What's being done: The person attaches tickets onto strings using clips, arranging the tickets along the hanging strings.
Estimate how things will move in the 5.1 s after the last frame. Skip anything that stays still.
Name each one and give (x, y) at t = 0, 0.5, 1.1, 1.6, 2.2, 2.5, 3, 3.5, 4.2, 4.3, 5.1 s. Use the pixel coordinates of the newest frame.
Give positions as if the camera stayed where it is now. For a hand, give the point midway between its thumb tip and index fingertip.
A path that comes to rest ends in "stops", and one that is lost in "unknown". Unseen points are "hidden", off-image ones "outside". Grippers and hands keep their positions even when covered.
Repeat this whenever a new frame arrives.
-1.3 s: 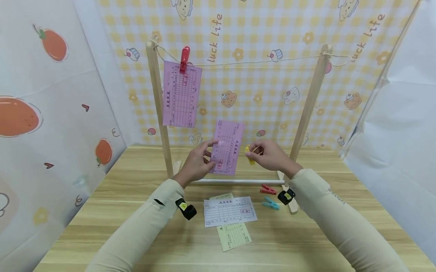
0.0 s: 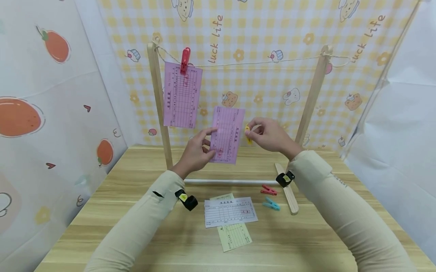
pink paper ticket: (227, 134) (228, 130) (228, 126) (229, 124) (230, 117) (228, 114) (228, 109) (226, 103) (223, 100) stops
yellow clip: (248, 134) (247, 128) (247, 120) (246, 114) (245, 106) (244, 99) (242, 91) (241, 81) (237, 69) (236, 66) (228, 54)
left hand: (214, 141) (213, 137) (214, 134) (216, 131) (217, 125) (217, 121) (215, 116) (213, 112) (210, 110) stops
right hand: (245, 133) (244, 128) (243, 120) (242, 112) (240, 101) (239, 96) (237, 82) (237, 71) (232, 57) (231, 55) (226, 42)

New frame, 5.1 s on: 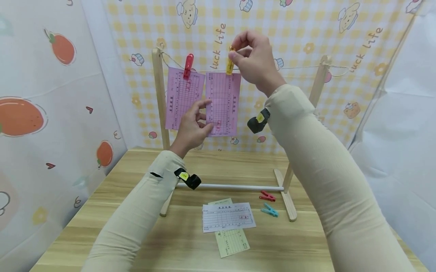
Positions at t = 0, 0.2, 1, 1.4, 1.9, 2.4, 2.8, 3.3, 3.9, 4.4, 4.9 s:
yellow clip: (230, 61) (229, 61) (224, 71) (224, 73) stops
left hand: (210, 113) (210, 113) (209, 113) (210, 114) (210, 113) (209, 115) (210, 117) (208, 120) (202, 128) (197, 137) (200, 149)
right hand: (228, 49) (231, 49) (227, 60) (225, 62) (223, 62) (227, 54) (236, 51) (246, 63) (254, 90) (259, 116) (265, 137)

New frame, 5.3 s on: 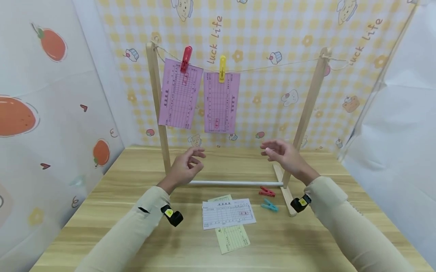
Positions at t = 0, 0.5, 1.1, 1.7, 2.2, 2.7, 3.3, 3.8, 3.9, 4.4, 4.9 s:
white paper ticket: (228, 214) (228, 214) (228, 214) (228, 214) (229, 213) (230, 214) (227, 209) (228, 204) (228, 204) (228, 203) (230, 198)
light blue clip: (269, 206) (269, 206) (269, 206) (269, 206) (269, 206) (267, 206) (267, 203) (267, 203) (267, 203) (268, 200) (268, 196)
left hand: (202, 157) (206, 165) (213, 180) (219, 194) (222, 203) (221, 207) (220, 204) (216, 202) (215, 202) (217, 198) (218, 191)
right hand: (262, 147) (263, 160) (263, 175) (263, 189) (263, 199) (262, 205) (263, 205) (264, 206) (263, 206) (264, 203) (264, 199)

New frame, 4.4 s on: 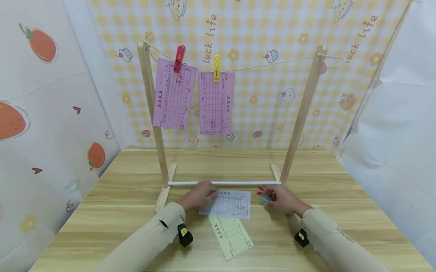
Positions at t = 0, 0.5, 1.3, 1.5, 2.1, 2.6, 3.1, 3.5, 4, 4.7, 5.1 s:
white paper ticket: (225, 204) (227, 200) (233, 193) (236, 191) (240, 183) (240, 173) (242, 167) (245, 162) (247, 154) (247, 142) (248, 134)
light blue clip: (265, 200) (265, 197) (265, 189) (265, 187) (266, 182) (267, 177) (269, 175) (270, 171) (271, 164) (271, 153) (271, 145)
left hand: (214, 199) (215, 192) (217, 190) (219, 189) (226, 179) (226, 175) (228, 169) (230, 164) (232, 157) (234, 145) (234, 139)
right hand: (262, 203) (262, 200) (263, 193) (263, 191) (264, 185) (264, 180) (265, 176) (266, 171) (267, 164) (267, 153) (267, 142)

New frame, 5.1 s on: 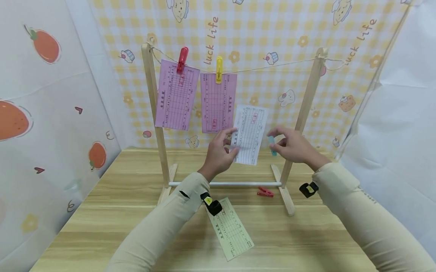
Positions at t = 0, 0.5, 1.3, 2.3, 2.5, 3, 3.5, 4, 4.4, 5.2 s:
white paper ticket: (249, 134) (252, 128) (254, 118) (258, 104) (258, 104) (260, 106) (258, 104) (258, 104) (255, 104) (255, 104)
light blue clip: (272, 145) (274, 139) (273, 125) (278, 105) (277, 101) (269, 90) (264, 78) (261, 66) (259, 62) (256, 61)
left hand: (235, 139) (238, 133) (242, 123) (246, 110) (247, 109) (247, 111) (245, 111) stops
right hand: (268, 142) (269, 134) (268, 117) (274, 92) (273, 88) (267, 76) (264, 64) (260, 54) (265, 49) (263, 48)

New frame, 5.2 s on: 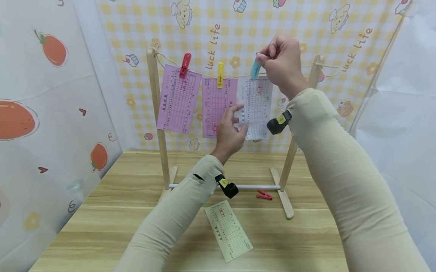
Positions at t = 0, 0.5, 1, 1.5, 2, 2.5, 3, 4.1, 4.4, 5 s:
light blue clip: (256, 67) (255, 73) (255, 75) stops
left hand: (243, 114) (243, 115) (243, 115) (243, 115) (244, 117) (243, 117) (242, 119) (231, 129) (225, 133) (222, 153)
right hand: (262, 55) (261, 61) (259, 64) (255, 61) (257, 63) (263, 64) (270, 73) (283, 102) (283, 112) (275, 139)

